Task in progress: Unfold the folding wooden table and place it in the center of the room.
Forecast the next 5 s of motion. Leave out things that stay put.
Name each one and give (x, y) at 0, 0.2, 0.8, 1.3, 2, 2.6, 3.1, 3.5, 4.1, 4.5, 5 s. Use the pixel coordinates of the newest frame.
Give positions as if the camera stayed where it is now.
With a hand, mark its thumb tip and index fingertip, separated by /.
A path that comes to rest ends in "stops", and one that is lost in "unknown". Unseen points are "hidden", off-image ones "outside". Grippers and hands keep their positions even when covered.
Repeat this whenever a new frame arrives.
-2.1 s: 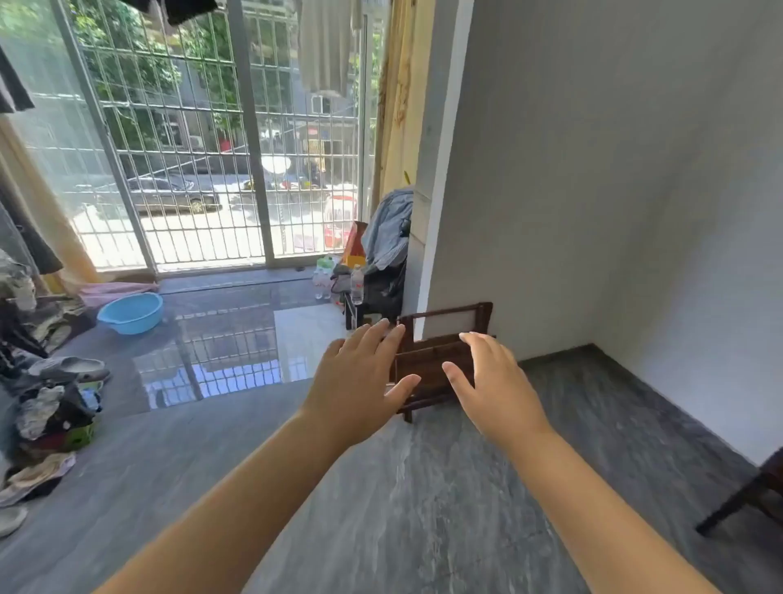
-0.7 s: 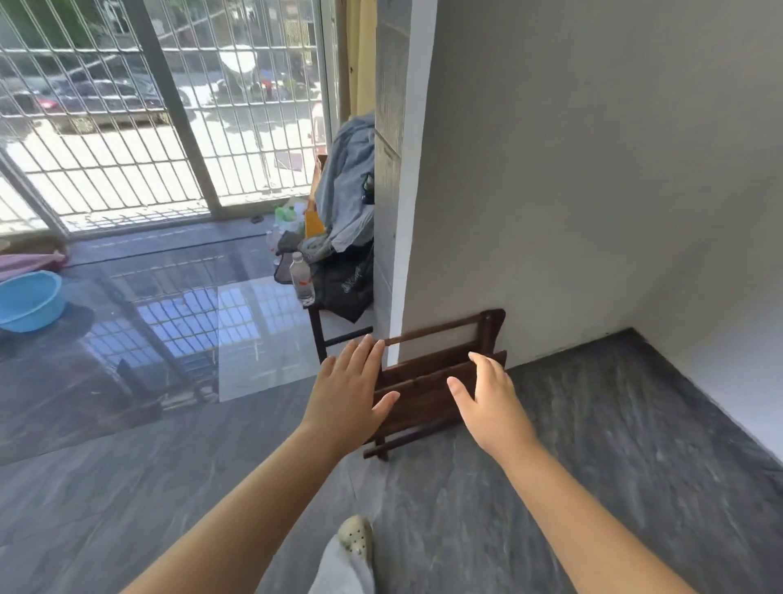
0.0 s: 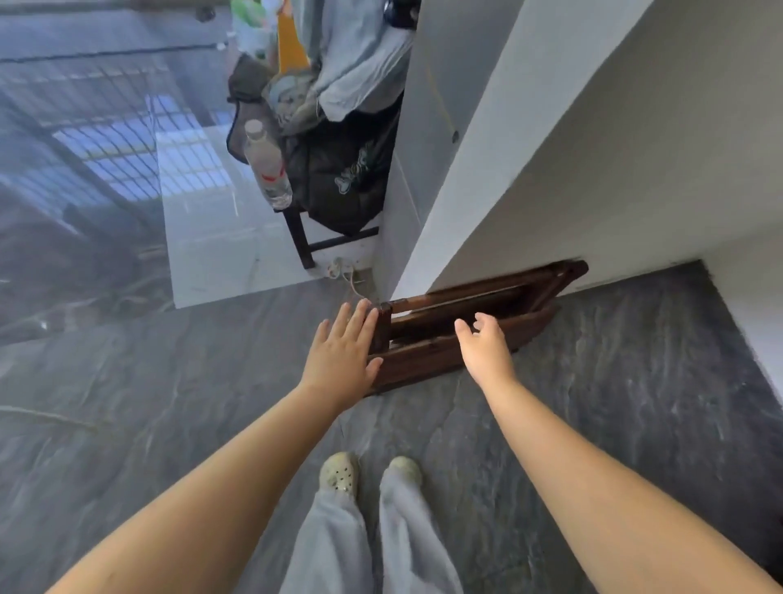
folding wooden table: (447, 333) (447, 333) (480, 324) (482, 335) (500, 359) (423, 426) (367, 511) outside outside outside outside
left hand: (382, 350)/(374, 303) (381, 336)/(373, 296) (378, 335)/(383, 297) (367, 360)/(391, 317) (384, 416)/(408, 381) outside/(324, 555) outside outside outside outside outside
right hand: (458, 320)/(475, 316) (452, 304)/(463, 307) (434, 293)/(443, 302) (427, 311)/(459, 318) (448, 382)/(477, 374) (375, 538)/(407, 506) outside outside outside outside outside

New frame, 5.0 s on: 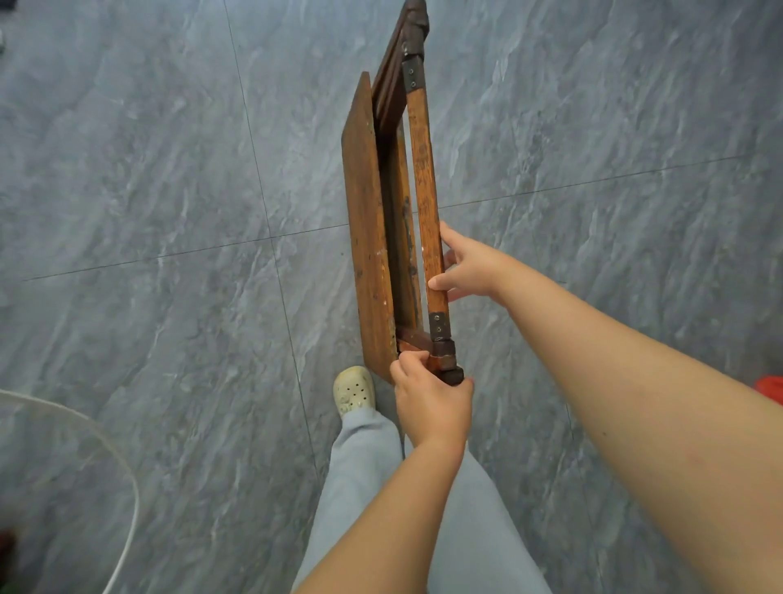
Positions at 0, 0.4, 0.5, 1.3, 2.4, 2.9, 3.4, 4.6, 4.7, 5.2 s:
folding wooden table: (398, 208) (404, 213) (401, 216) (402, 216) (274, 209) (273, 210) (249, 227) (234, 252) (237, 250) (243, 255)
left hand: (469, 372)/(428, 356) (441, 344)/(423, 320) (415, 330)/(402, 298) (384, 306)/(402, 288) (339, 313)/(299, 296) (342, 300)/(293, 297) (341, 302)/(306, 311) (328, 318)/(341, 276) (330, 315)/(348, 276) (328, 308)/(342, 279)
right hand: (426, 286)/(425, 221) (441, 283)/(440, 219) (439, 284)/(435, 220) (441, 282)/(435, 221) (427, 278)/(435, 222) (423, 282)/(427, 225) (332, 295)/(330, 236) (355, 304)/(336, 260) (358, 304)/(336, 260) (400, 314)/(366, 297)

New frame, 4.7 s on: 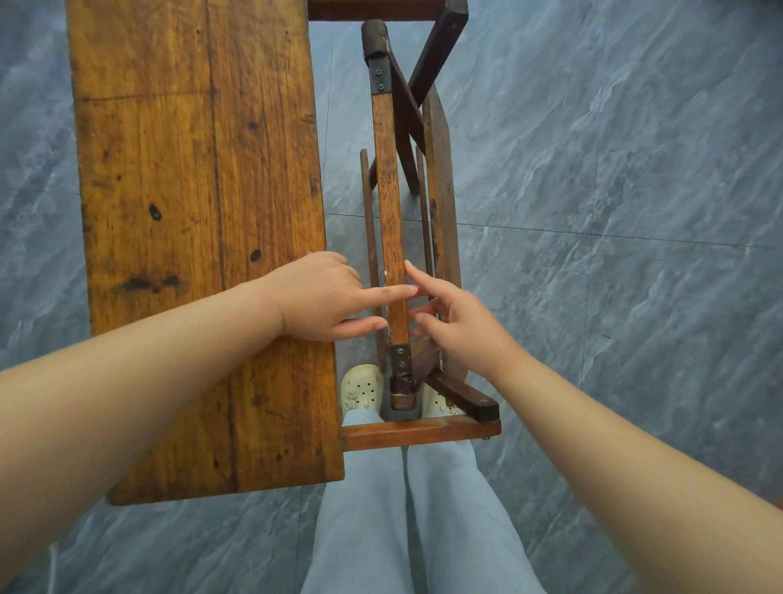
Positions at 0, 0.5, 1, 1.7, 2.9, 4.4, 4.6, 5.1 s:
folding wooden table: (306, 220) (306, 227) (306, 231) (381, 224) (432, 226) (453, 225) (452, 223) (447, 208)
left hand: (387, 316)/(414, 278) (385, 308)/(403, 279) (387, 316)/(403, 279) (387, 321)/(407, 283) (415, 316)/(391, 299) (441, 351)/(423, 327) (435, 352)/(423, 321) (421, 327)/(412, 297)
right hand: (416, 311)/(405, 258) (447, 330)/(415, 302) (462, 335)/(431, 314) (508, 354)/(492, 314) (499, 354)/(538, 339) (516, 376)/(503, 326) (511, 375)/(507, 321) (494, 361)/(492, 312)

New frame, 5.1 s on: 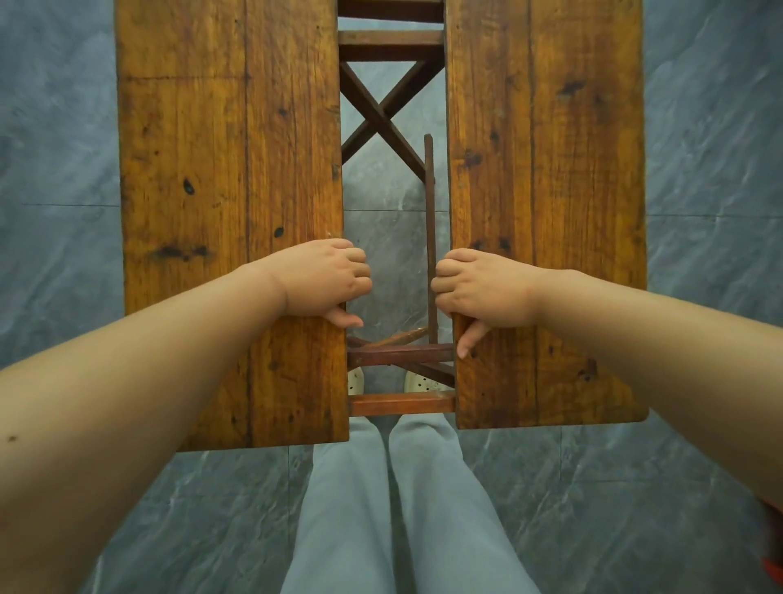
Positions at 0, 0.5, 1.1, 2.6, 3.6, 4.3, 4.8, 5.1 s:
folding wooden table: (394, 196) (396, 193) (381, 211) (366, 221) (373, 232) (397, 266) (399, 261) (400, 260)
left hand: (375, 322)/(367, 291) (382, 327)/(371, 298) (386, 327)/(367, 302) (348, 332)/(336, 255) (332, 335)/(251, 276) (337, 356)/(273, 282) (339, 351)/(272, 280) (341, 350)/(274, 278)
right hand: (451, 351)/(451, 301) (441, 359)/(440, 306) (411, 358)/(411, 308) (410, 321)/(413, 255) (454, 299)/(517, 240) (465, 341)/(536, 299) (466, 339)/(537, 294) (469, 336)/(539, 289)

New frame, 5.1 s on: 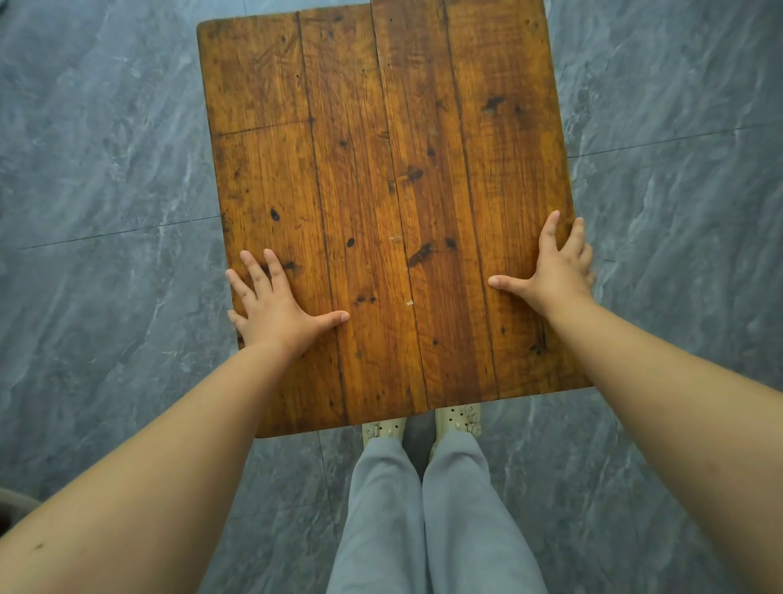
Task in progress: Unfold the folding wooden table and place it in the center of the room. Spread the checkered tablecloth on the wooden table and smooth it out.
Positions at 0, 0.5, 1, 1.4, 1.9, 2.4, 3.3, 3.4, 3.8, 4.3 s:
folding wooden table: (398, 206) (407, 238) stops
left hand: (351, 315)/(265, 249) (413, 189)/(335, 72) unknown
right hand: (489, 278)/(558, 209) (600, 157)/(753, 13) unknown

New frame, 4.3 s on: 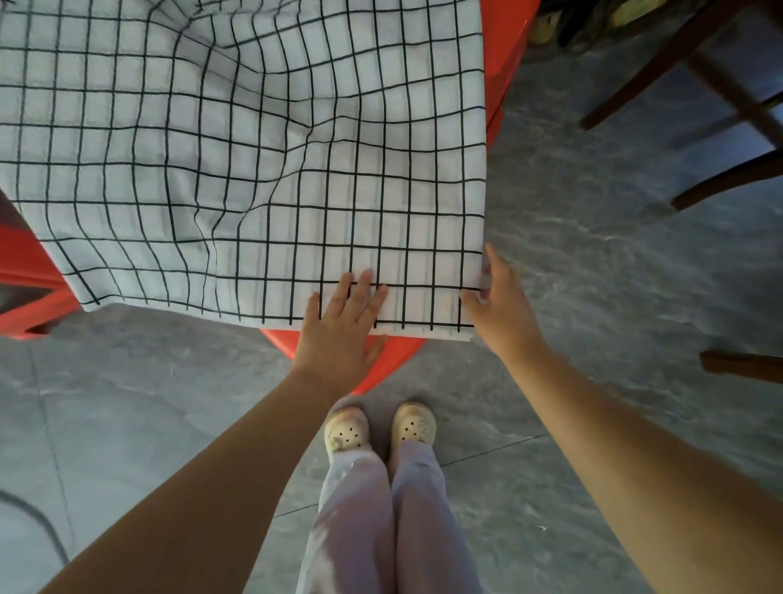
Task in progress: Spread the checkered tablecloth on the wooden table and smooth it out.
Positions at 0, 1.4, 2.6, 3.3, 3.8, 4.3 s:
white checkered tablecloth: (263, 159) (229, 139) outside hidden outside outside
left hand: (386, 333)/(381, 280) (404, 288)/(409, 280) unknown
right hand: (462, 290)/(481, 242) (465, 249)/(450, 221) unknown

